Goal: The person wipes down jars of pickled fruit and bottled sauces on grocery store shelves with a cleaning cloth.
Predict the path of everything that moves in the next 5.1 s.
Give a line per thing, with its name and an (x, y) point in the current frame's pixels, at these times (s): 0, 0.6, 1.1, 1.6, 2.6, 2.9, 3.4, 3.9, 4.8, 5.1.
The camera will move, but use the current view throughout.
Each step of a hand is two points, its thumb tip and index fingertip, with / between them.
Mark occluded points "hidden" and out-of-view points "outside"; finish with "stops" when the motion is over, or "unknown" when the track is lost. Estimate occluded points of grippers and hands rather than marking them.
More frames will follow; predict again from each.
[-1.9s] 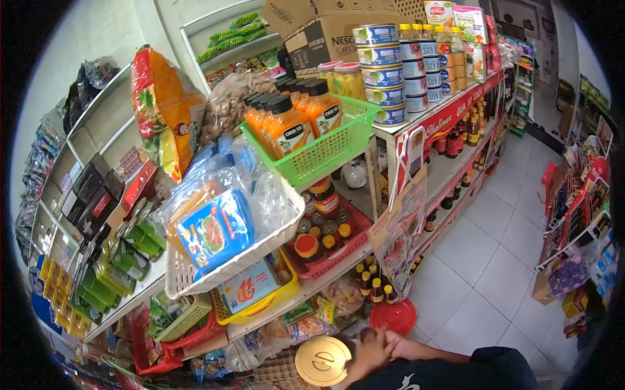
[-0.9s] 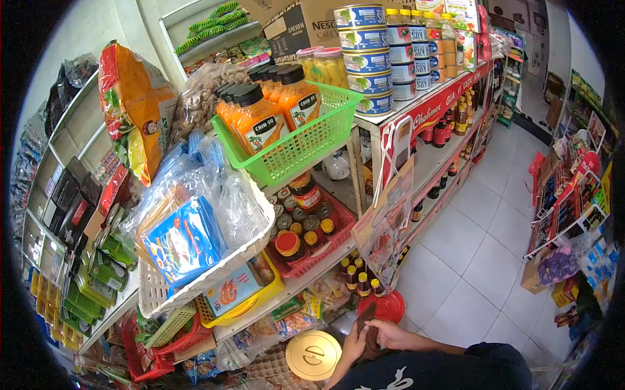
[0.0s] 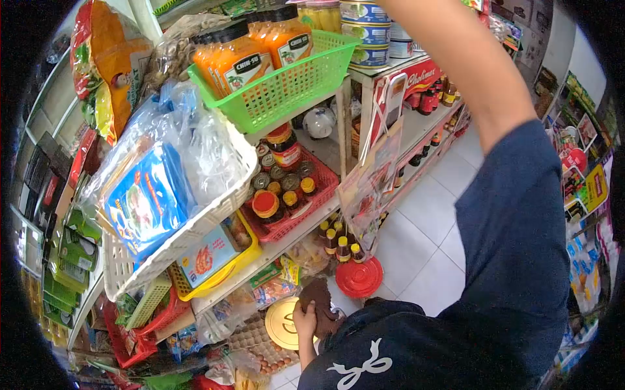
brown cleaning cloth: hidden hidden hidden (291, 334) (321, 325) (314, 342) (321, 320) (298, 318) (287, 321) (283, 338)
pink-lidded baby corn jar: (322, 16) hidden hidden outside (349, 269) (317, 287) (282, 313) (305, 305) (302, 330) (333, 306)

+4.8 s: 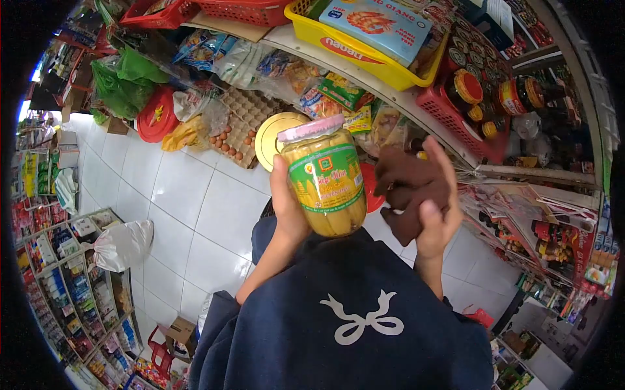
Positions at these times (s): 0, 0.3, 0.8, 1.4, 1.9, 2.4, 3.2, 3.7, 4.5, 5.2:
brown cleaning cloth: (410, 190) (389, 201) (364, 229) (373, 195) (383, 196) (369, 190) (346, 207) (357, 193) (355, 192) (359, 186)
pink-lidded baby corn jar: (323, 176) (364, 203) (330, 199) (332, 204) (344, 201) (317, 194) (305, 191) (320, 195) stops
left hand: (274, 157)/(320, 141) (331, 181)/(359, 170) (285, 170)/(329, 155) (288, 166)/(333, 159) (343, 198)/(352, 175) (291, 166)/(344, 175) (270, 176)/(308, 162) (295, 174)/(338, 175) (305, 178)/(330, 172) (306, 179)/(340, 177)
right hand: (409, 205)/(409, 169) (390, 195)/(393, 146) (347, 254)/(354, 207) (378, 172)/(357, 134) (384, 184)/(380, 141) (364, 174)/(357, 143) (327, 251)/(334, 211) (357, 159)/(340, 152) (340, 165)/(318, 163) (352, 158)/(328, 154)

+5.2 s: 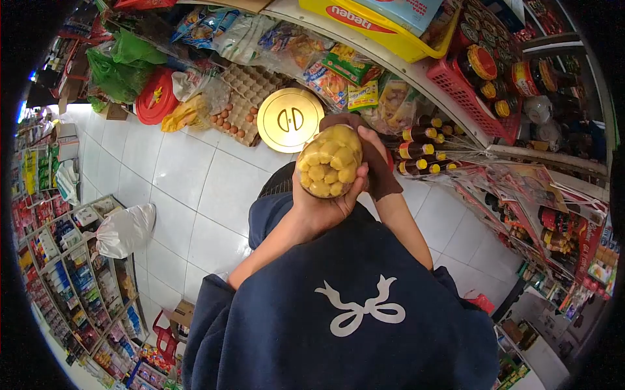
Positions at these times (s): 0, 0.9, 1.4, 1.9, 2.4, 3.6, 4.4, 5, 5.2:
brown cleaning cloth: (369, 158) (383, 152) (374, 157) (370, 158) hidden hidden (279, 168) (316, 223) (341, 225)
pink-lidded baby corn jar: (329, 162) (327, 174) (339, 178) (328, 156) (334, 195) (248, 216) (183, 181) (262, 194) (263, 185)
left hand: (311, 151)/(349, 148) (305, 136)/(355, 150) (355, 181)/(325, 165) (340, 166)/(322, 137) (342, 231)/(287, 148) (293, 233)/(224, 179) (177, 202)/(157, 140) (218, 200)/(238, 132) (210, 180)/(234, 130)
right hand: (362, 127)/(336, 123) (371, 133)/(341, 115) (344, 137)/(328, 125) (364, 145)/(349, 122) (325, 135)/(313, 133) (268, 134)/(269, 126) (271, 173)/(264, 131) (289, 203)/(269, 149) (335, 210)/(322, 168)

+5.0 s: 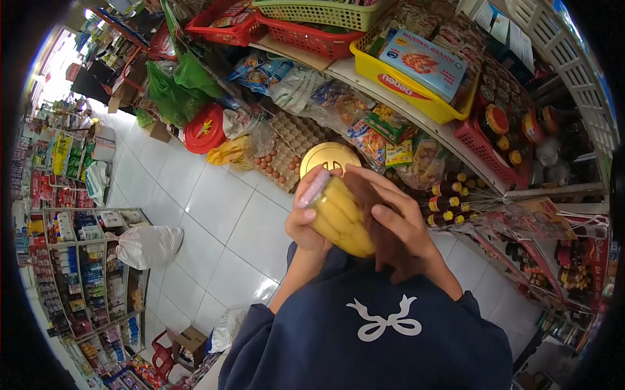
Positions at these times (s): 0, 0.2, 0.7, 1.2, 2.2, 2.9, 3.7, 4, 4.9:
brown cleaning cloth: (386, 229) (395, 241) (407, 251) (415, 253) (396, 259) (414, 218) (414, 224) (404, 230) (425, 221)
pink-lidded baby corn jar: (339, 214) (338, 208) (357, 216) (368, 229) (352, 224) (454, 139) (377, 161) (402, 187) (403, 174)
left hand: (307, 212)/(322, 166) (299, 197)/(318, 165) (318, 194)/(354, 180) (334, 205)/(364, 194) (326, 212)/(330, 181) (323, 156)/(347, 92) (403, 239)/(373, 118) (414, 218)/(387, 133) (423, 179)/(403, 150)
right hand: (374, 210)/(354, 179) (393, 226)/(381, 200) (399, 244)/(395, 215) (415, 236)/(397, 209) (396, 223)/(366, 218) (442, 150)/(409, 124) (415, 167)/(395, 160) (406, 185)/(393, 181) (437, 186)/(414, 177)

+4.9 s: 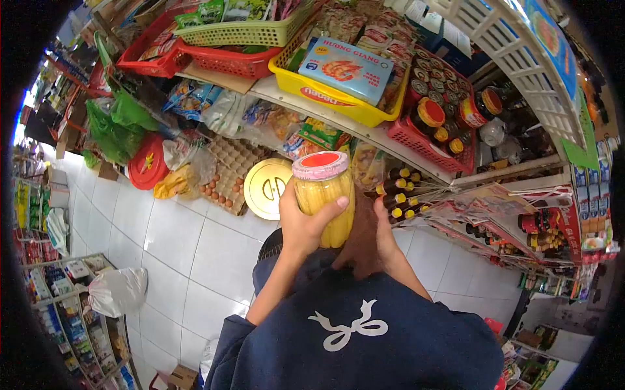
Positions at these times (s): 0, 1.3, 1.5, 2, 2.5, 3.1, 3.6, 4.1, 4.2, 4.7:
brown cleaning cloth: (361, 234) (357, 267) (362, 273) (370, 263) (421, 268) (464, 297) (446, 297) (434, 297) (431, 297) (407, 304)
pink-lidded baby corn jar: (324, 197) (348, 217) (359, 229) (375, 216) (437, 249) (590, 243) (610, 193) hidden hidden (594, 134)
left hand: (345, 200)/(322, 171) (360, 238)/(333, 184) (369, 245)/(345, 195) (383, 247)/(360, 184) (422, 274)/(458, 234) (570, 270)/(594, 208) unknown
right hand: (368, 198)/(344, 192) (354, 219)/(340, 212) (355, 222)/(341, 215) (366, 215)/(350, 207) (437, 238)/(425, 222) (484, 293)/(482, 280) unknown

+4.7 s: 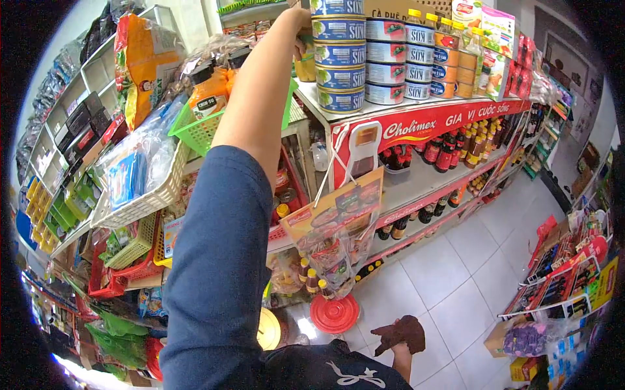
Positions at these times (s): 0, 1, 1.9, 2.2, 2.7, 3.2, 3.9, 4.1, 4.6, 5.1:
brown cleaning cloth: (401, 334) (394, 329) (393, 336) (393, 346) (379, 343) (374, 312) (266, 309) (258, 311) (210, 318) (217, 318)
pink-lidded baby corn jar: (307, 57) (307, 72) (307, 59) (307, 59) (307, 59) (307, 59) hidden hidden hidden hidden
pink-lidded baby corn jar: hidden hidden hidden hidden hidden hidden (214, 316) (223, 328) (245, 338) (256, 344)
left hand: (318, 34)/(311, 42) (326, 38)/(324, 47) (305, 44)/(293, 42) (307, 45)/(295, 43) (302, 17)/(288, 16) unknown
right hand: (396, 325)/(399, 323) (382, 328)/(387, 325) (380, 336)/(385, 332) (381, 344)/(387, 340) (381, 339)/(387, 334) (376, 305)/(382, 301) (262, 307)/(262, 292) (251, 305)/(255, 293) (210, 333)/(208, 309) (210, 322)/(215, 320)

